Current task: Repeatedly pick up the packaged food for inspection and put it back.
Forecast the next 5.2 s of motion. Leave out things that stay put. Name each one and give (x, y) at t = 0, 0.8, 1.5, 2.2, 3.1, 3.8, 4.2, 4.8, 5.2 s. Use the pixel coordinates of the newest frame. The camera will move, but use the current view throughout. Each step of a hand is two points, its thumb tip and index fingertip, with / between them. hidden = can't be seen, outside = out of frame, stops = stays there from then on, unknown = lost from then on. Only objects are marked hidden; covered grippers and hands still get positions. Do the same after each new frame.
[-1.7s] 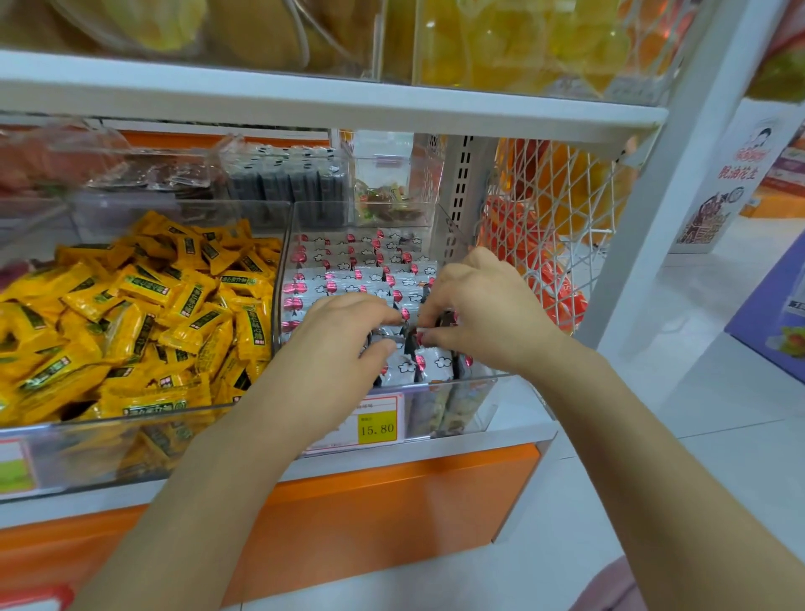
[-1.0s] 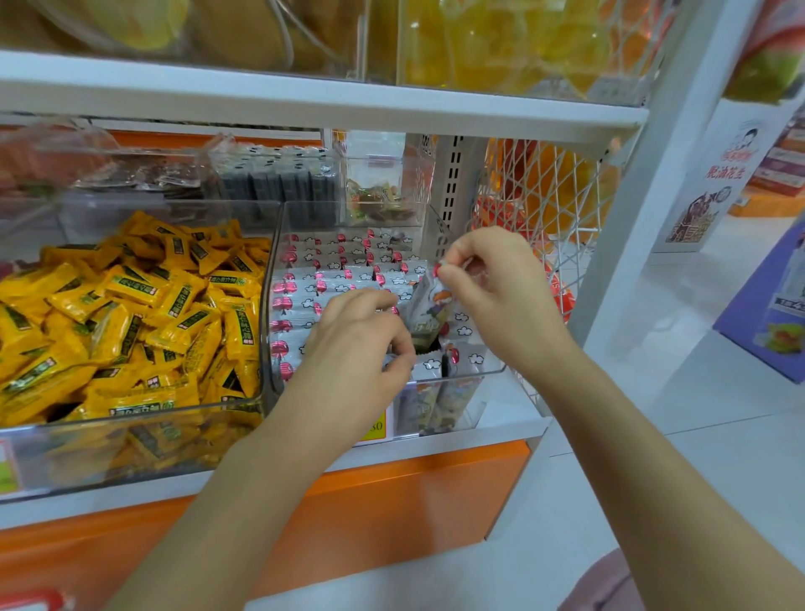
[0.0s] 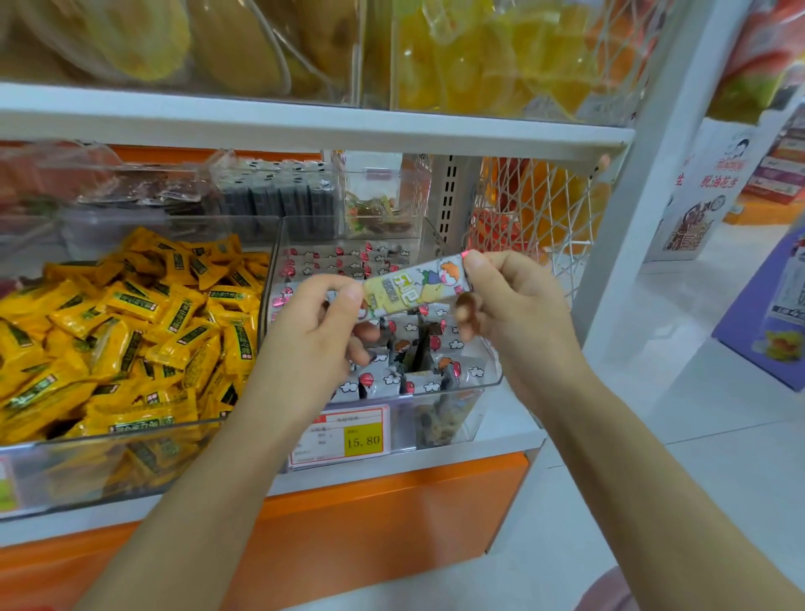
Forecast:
silver cartoon snack packet: (409, 287) (417, 279) (401, 307) (411, 313) (426, 326) (412, 348) hidden hidden hidden
silver cartoon snack packet: hidden hidden hidden hidden hidden hidden (408, 332) (414, 276) (387, 277)
left hand: (352, 280)/(371, 287) (376, 309)/(388, 276) (361, 291)/(367, 275) (373, 283)/(378, 301) (383, 339)/(387, 327) (379, 332)/(385, 323) (370, 323)/(381, 309) (360, 285)/(379, 296) (320, 262)/(343, 288)
right hand: (466, 256)/(459, 280) (469, 276)/(459, 265) (436, 289)/(432, 283) (442, 283)/(450, 311) (418, 323)/(427, 282) (421, 312)/(390, 307) (395, 315)/(398, 311) (474, 250)/(471, 261) (436, 290)/(432, 269)

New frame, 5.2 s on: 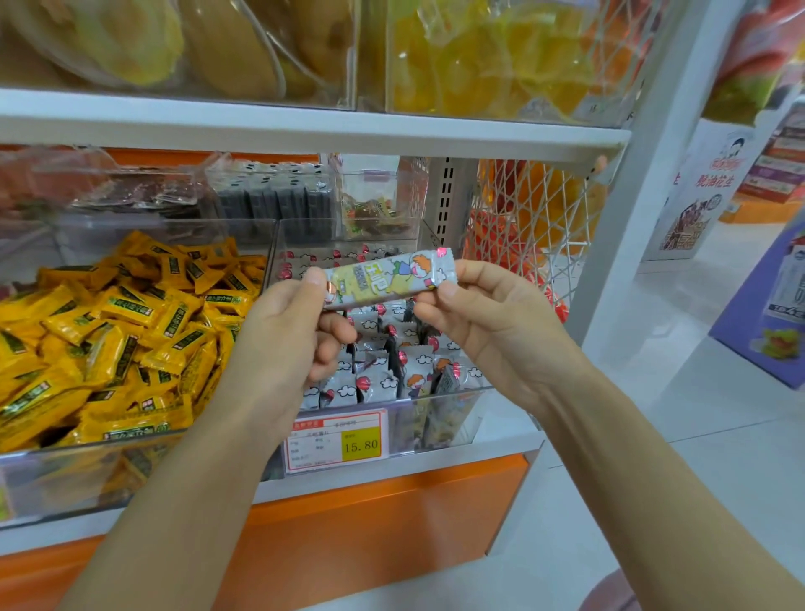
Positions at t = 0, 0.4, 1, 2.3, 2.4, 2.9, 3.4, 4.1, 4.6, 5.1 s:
silver cartoon snack packet: (384, 280) (410, 274) (406, 295) (395, 316) (392, 304) (475, 270) (436, 285) (399, 337) hidden hidden
silver cartoon snack packet: hidden hidden hidden hidden hidden hidden hidden hidden (397, 310) (407, 275)
left hand: (316, 266)/(340, 292) (360, 302)/(370, 277) (365, 290)/(369, 270) (353, 291)/(352, 315) (342, 280)/(350, 307) (441, 345)/(423, 304) (424, 366)/(417, 358) (387, 345)/(392, 358) (365, 313)/(379, 311) (346, 296)/(344, 247)
right hand: (433, 293)/(429, 271) (459, 279)/(458, 268) (441, 290)/(435, 265) (422, 283)/(420, 287) (411, 307)/(405, 265) (486, 255)/(497, 241) (433, 270)/(448, 249) (403, 317)/(382, 314) (399, 289)/(382, 285) (437, 230)/(437, 231)

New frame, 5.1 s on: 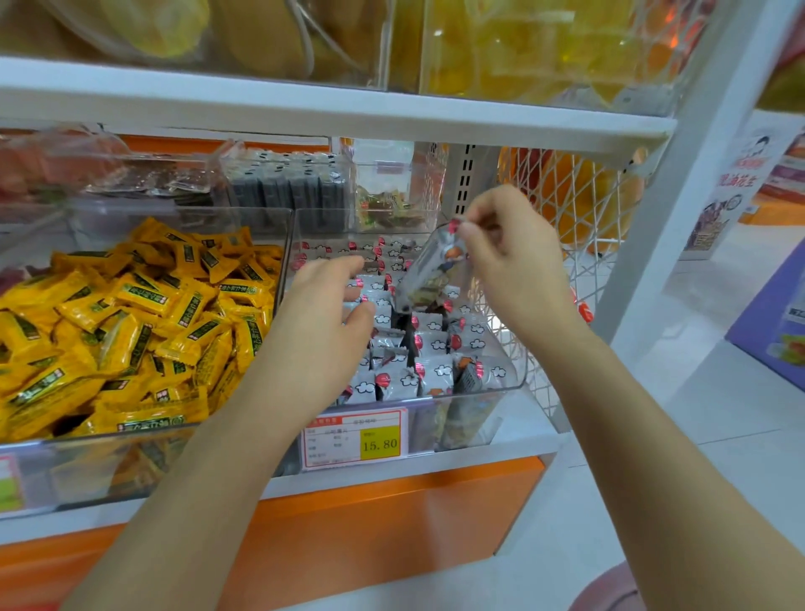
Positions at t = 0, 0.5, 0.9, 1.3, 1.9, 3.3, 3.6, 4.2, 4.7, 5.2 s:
silver cartoon snack packet: (430, 268) (413, 265) (406, 270) (419, 271) (417, 276) (441, 262) (485, 253) (481, 262) (452, 273) (415, 327)
left hand: (367, 290)/(365, 238) (346, 261)/(368, 277) (340, 266)/(361, 278) (375, 291)/(382, 271) (391, 273)/(365, 270) (373, 244)/(388, 262) (460, 317)/(439, 276) (445, 351)/(429, 323) (453, 360)/(432, 344) (423, 340)/(414, 314)
right hand: (463, 222)/(463, 224) (471, 254)/(464, 260) (462, 287)/(453, 264) (480, 250)/(489, 270) (458, 276)/(450, 255) (469, 254)/(461, 233) (498, 242)/(503, 224) (499, 246)/(504, 243) (460, 256)/(467, 227) (409, 306)/(403, 308)

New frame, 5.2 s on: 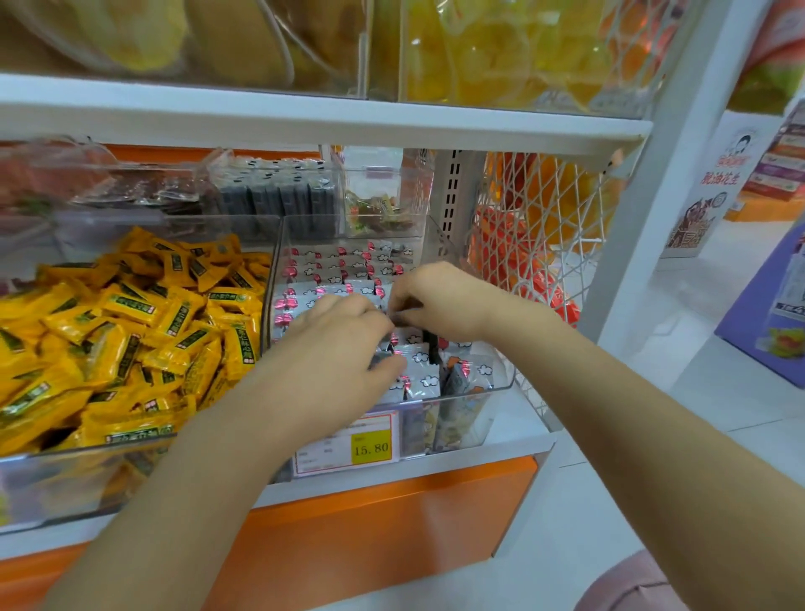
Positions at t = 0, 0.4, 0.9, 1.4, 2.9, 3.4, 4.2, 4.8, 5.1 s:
silver cartoon snack packet: hidden hidden hidden (402, 306) (406, 269) (405, 275) (421, 304) (435, 255) (486, 243)
left hand: (412, 343)/(403, 318) (386, 334)/(380, 322) (369, 310)/(374, 284) (369, 309)/(371, 283) (359, 276)/(365, 268) (364, 277)/(350, 273) (396, 288)/(393, 296) (354, 239)/(371, 255) (409, 284)/(392, 255)
right hand: (399, 310)/(393, 311) (438, 269)/(403, 270) (394, 252)/(392, 257) (402, 286)/(404, 292) (459, 276)/(459, 265) (460, 265)/(460, 265) (454, 265)/(466, 288) (459, 253)/(462, 232) (486, 238)/(511, 228)

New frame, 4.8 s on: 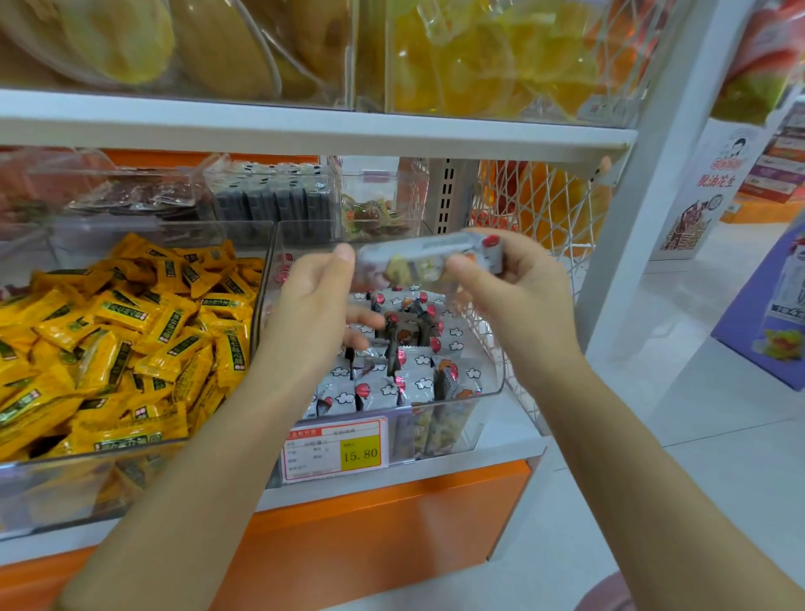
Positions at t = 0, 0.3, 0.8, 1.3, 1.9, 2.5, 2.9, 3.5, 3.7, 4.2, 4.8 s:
silver cartoon snack packet: (424, 262) (474, 249) (456, 260) (393, 281) hidden hidden hidden hidden hidden hidden hidden
silver cartoon snack packet: hidden hidden hidden hidden (396, 276) (390, 246) (404, 271) (407, 271) (421, 266) (419, 281) (418, 304)
left hand: (343, 246)/(361, 262) (399, 290)/(384, 260) (417, 330)/(399, 314) (400, 332)/(394, 320) (334, 282)/(350, 268) (325, 269)/(335, 226) (351, 270)/(368, 276) (329, 250)/(352, 281) (364, 271)/(376, 285) (367, 307)/(393, 256) (398, 293)/(398, 278)
right hand: (447, 260)/(451, 239) (475, 245)/(499, 235) (461, 247)/(477, 242) (380, 287)/(384, 254) (401, 256)/(377, 258) (409, 209)/(411, 212) (463, 253)/(466, 259) (463, 281)/(457, 263) (480, 274)/(473, 263) (471, 259)/(468, 277) (451, 274)/(450, 283)

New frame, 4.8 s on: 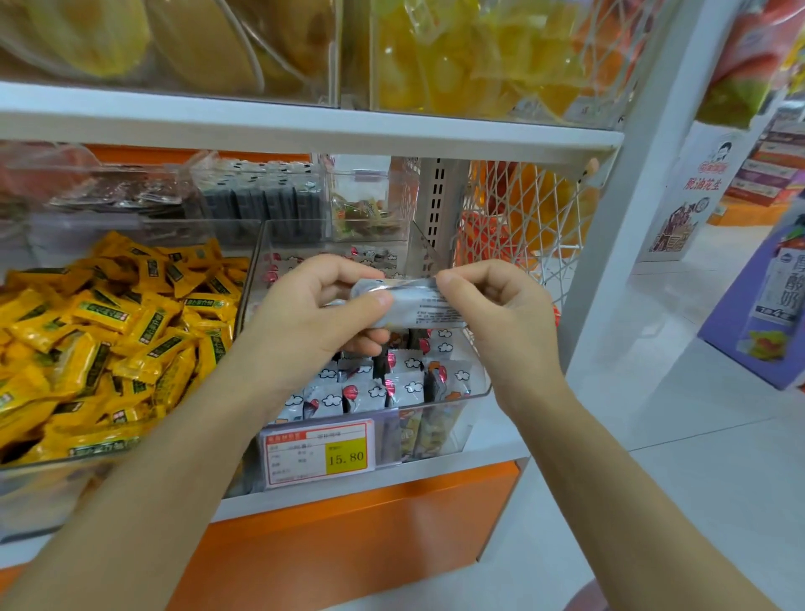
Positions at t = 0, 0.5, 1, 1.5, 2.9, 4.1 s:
silver cartoon snack packet: (405, 305) (395, 309) (455, 262) (459, 257) hidden hidden
silver cartoon snack packet: hidden hidden hidden hidden (358, 266) (391, 274)
left hand: (385, 294)/(385, 278) (365, 281)/(363, 303) (343, 250)/(348, 240) (411, 321)/(372, 297) (346, 311)/(352, 292) (331, 263)/(347, 289)
right hand: (438, 275)/(437, 284) (429, 274)/(421, 277) (474, 248)/(478, 250) (474, 241)/(484, 247) (362, 264)/(364, 268) (438, 283)/(437, 268)

